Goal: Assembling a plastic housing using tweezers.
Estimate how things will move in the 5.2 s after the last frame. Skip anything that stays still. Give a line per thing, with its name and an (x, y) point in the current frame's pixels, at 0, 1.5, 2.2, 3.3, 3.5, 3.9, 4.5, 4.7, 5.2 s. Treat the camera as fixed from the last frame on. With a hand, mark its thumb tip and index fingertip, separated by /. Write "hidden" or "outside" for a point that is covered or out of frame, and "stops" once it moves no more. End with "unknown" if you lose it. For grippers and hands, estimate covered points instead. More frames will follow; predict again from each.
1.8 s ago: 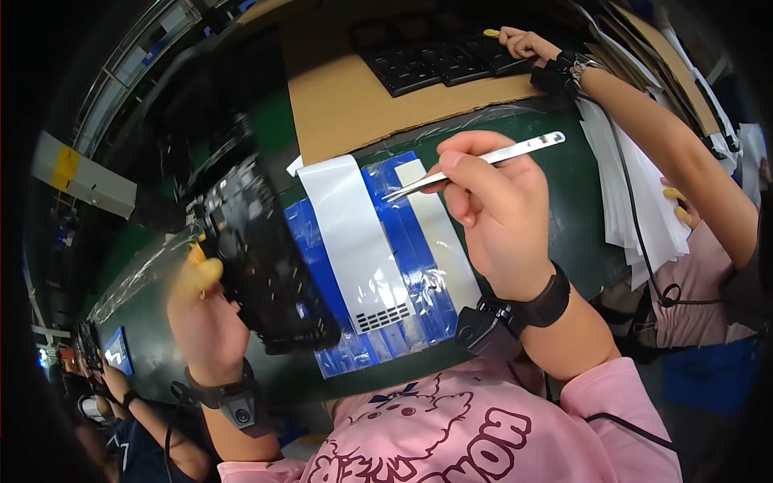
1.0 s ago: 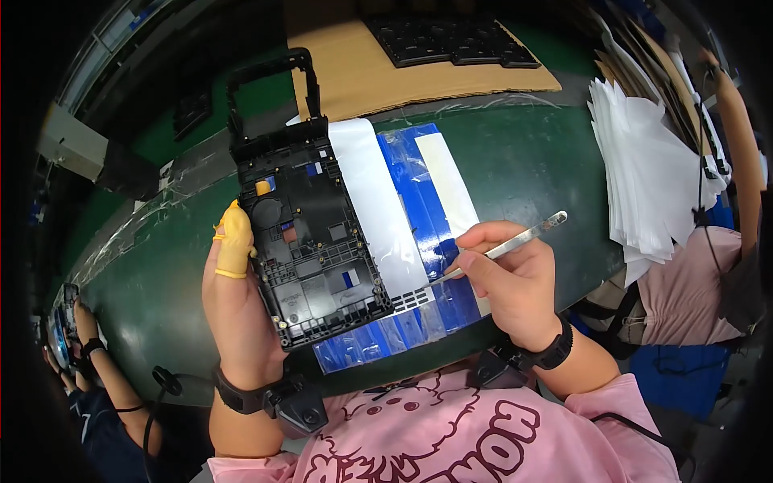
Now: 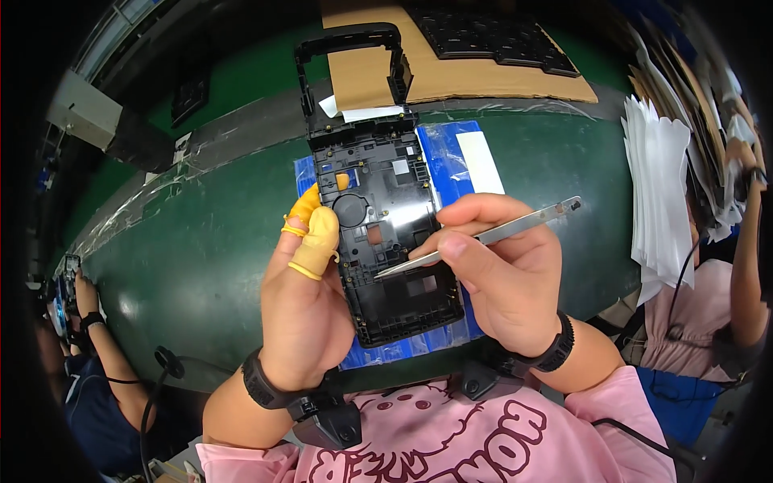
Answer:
metal tweezers: (481, 238) (539, 213) (522, 266) (473, 213) (471, 213) (470, 215) (538, 160) (542, 147) (557, 140)
black plastic housing: (380, 220) (311, 251) (335, 221) (317, 213) (317, 208) (318, 221) (373, 214) (341, 85) outside
left hand: (325, 213)/(341, 182) (330, 263)/(276, 158) (234, 189)/(268, 159) (312, 212)/(327, 181) (311, 212)/(326, 180) (310, 213)/(326, 181) (339, 239)/(317, 170) (271, 93)/(293, 78) (425, 30)/(394, 31)
right hand: (450, 242)/(444, 211) (517, 217)/(509, 188) (489, 271)/(486, 248) (438, 218)/(429, 183) (437, 219)/(428, 184) (434, 222)/(425, 187) (519, 146)/(507, 124) (514, 137)/(506, 119) (541, 127)/(535, 112)

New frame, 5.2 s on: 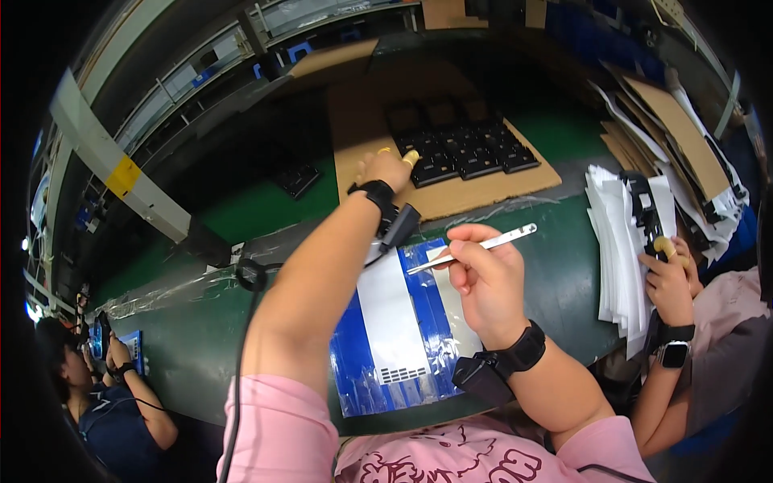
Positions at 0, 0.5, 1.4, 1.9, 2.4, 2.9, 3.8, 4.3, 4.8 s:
metal tweezers: (473, 249) (499, 241) (460, 344) (442, 329) (404, 322) (406, 323) (443, 344) (449, 342) (427, 346)
black plastic housing: (425, 155) (365, 229) (324, 317) (324, 319) (334, 319) (332, 319) (301, 314) (305, 320) (308, 320)
left hand: (407, 157)/(386, 159) (335, 230)/(353, 214) (295, 300)/(306, 280) (305, 300)/(315, 278) (311, 304)/(333, 287) (316, 308)/(327, 285) (279, 295)/(289, 279) (289, 298)/(300, 278) (301, 302)/(316, 280)
right hand: (457, 244)/(456, 233) (490, 230)/(486, 223) (431, 352)/(429, 337) (425, 329)/(424, 309) (389, 325)/(388, 304) (388, 327)/(387, 304) (424, 348)/(426, 334) (421, 352)/(418, 338) (419, 349)/(418, 321)

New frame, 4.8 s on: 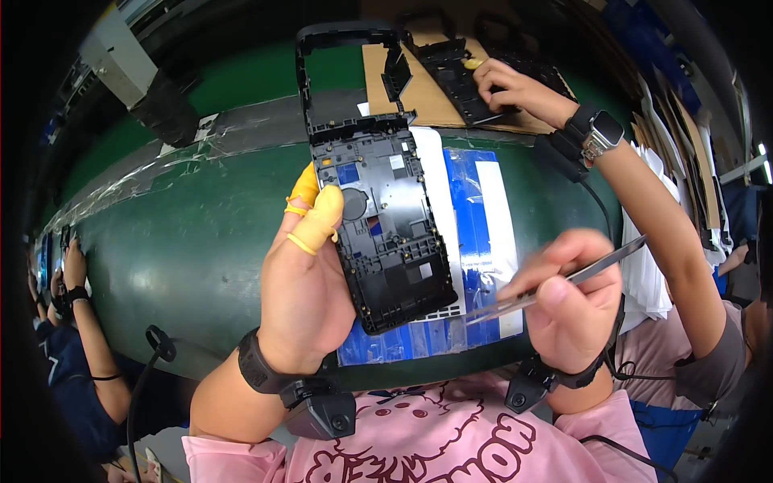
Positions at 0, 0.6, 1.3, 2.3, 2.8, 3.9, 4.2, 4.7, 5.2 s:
metal tweezers: (550, 285) (492, 220) (490, 222) (563, 175) (546, 170) (532, 290) (535, 289) (536, 285) (509, 245)
black plastic housing: (384, 217) (415, 208) (419, 209) (386, 125) (338, 56) stops
black plastic housing: (459, 82) (459, 82) (459, 82) (459, 82) (476, 86) (470, 232) (480, 227) (464, 213) (445, 219)
left hand: (332, 185)/(357, 155) (360, 198)/(385, 172) (358, 198)/(388, 171) (322, 123)/(327, 96) (430, 63)/(399, 68) (341, 196)/(345, 151) (350, 182)/(352, 153) (361, 176)/(375, 148) (376, 192)/(390, 175)
right hand: (536, 289)/(536, 247) (469, 218)/(468, 187) (467, 218)/(464, 191) (542, 165)/(539, 148) (519, 161)/(516, 147) (508, 288)/(510, 272) (509, 289)/(511, 272) (509, 287)/(508, 270) (480, 251)/(477, 219)

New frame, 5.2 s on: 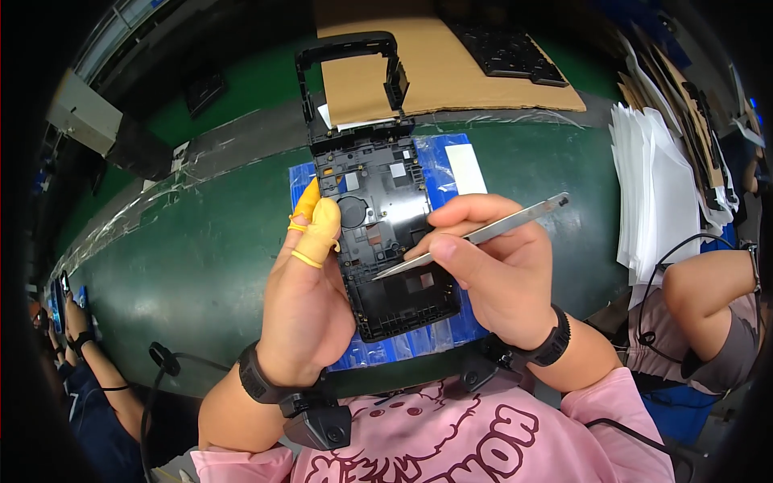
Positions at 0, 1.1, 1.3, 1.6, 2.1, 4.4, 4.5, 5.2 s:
metal tweezers: (473, 237) (506, 220) (533, 277) (513, 281) (511, 280) hidden hidden hidden
black plastic housing: (380, 223) (370, 214) (326, 189) (353, 222) (352, 230) (194, 24) (207, 44) (253, 8)
left hand: (325, 201)/(344, 179) (363, 270)/(324, 163) (287, 212)/(261, 143) (239, 185)/(274, 159) (274, 189)/(305, 163) (249, 51)/(274, 57) (234, 41)/(242, 60) (469, 44)/(445, 55)
right hand: (441, 247)/(435, 212) (500, 219)/(495, 190) (507, 272)/(505, 247) (486, 285)/(484, 264) (491, 280)/(488, 260) (701, 306)/(691, 301) (677, 277)/(669, 266) (692, 247)/(680, 228)

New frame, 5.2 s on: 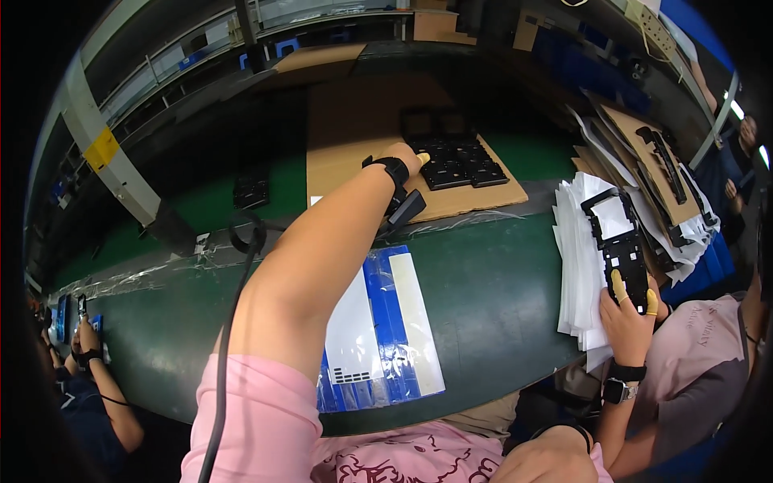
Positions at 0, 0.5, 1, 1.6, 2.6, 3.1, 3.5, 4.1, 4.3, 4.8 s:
metal tweezers: hidden hidden (491, 332) (428, 350) (370, 332) (361, 335) (362, 334) (357, 334) (365, 332) (414, 356)
black plastic housing: (442, 161) (425, 166) (347, 185) (260, 311) (294, 321) (291, 320) (298, 319) (291, 321) (297, 319) (259, 304)
left hand: (425, 160)/(408, 171) (419, 172)/(400, 171) (305, 192)/(310, 174) (220, 313)/(241, 264) (288, 346)/(291, 289) (288, 339)/(291, 290) (291, 338)/(294, 290) (289, 340)/(292, 291) (301, 350)/(296, 289) (255, 311)/(250, 268)
right hand: (638, 299)/(620, 286) (449, 455)/(426, 429) (475, 326)/(461, 318) (404, 354)/(410, 338) (356, 341)/(359, 313) (347, 339)/(349, 317) (349, 338)/(351, 316) (346, 338)/(346, 317) (349, 337)/(350, 315) (396, 354)/(403, 337)

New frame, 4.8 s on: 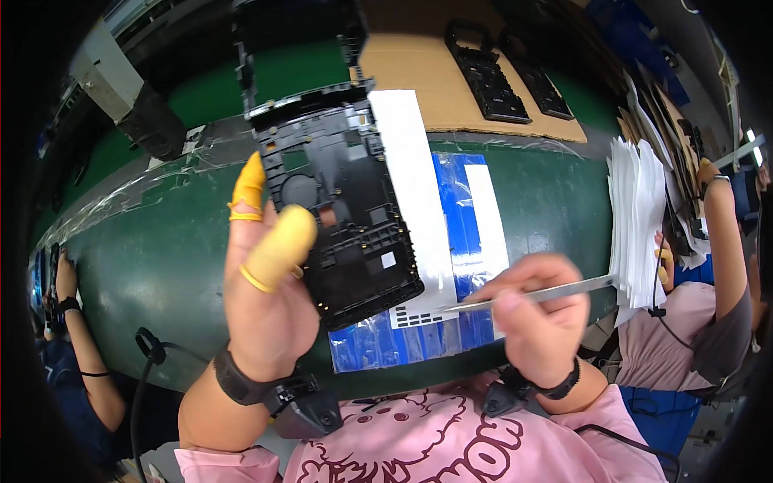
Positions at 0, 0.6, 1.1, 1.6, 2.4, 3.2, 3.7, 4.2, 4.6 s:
metal tweezers: (529, 296) (505, 293) (475, 226) (462, 238) (467, 244) (470, 243) (470, 239) (512, 217) (546, 207)
black plastic housing: (338, 205) (351, 226) (382, 240) (378, 250) (383, 251) (379, 250) (377, 250) (304, 68) (278, 62)
black plastic housing: (489, 82) (489, 82) (489, 82) (489, 82) (489, 82) (489, 82) (489, 82) (489, 82) (469, 66)
left hand: (300, 222)/(280, 155) (285, 189)/(313, 160) (317, 211)/(335, 185) (320, 217)/(346, 196) (327, 217)/(352, 195) unknown
right hand: (506, 292)/(512, 269) (477, 299)/(479, 276) (444, 232)/(443, 192) (444, 239)/(444, 207) (448, 249)/(447, 216) (448, 249)/(445, 218) (454, 232)/(454, 206) (482, 213)/(479, 190) (532, 202)/(527, 197)

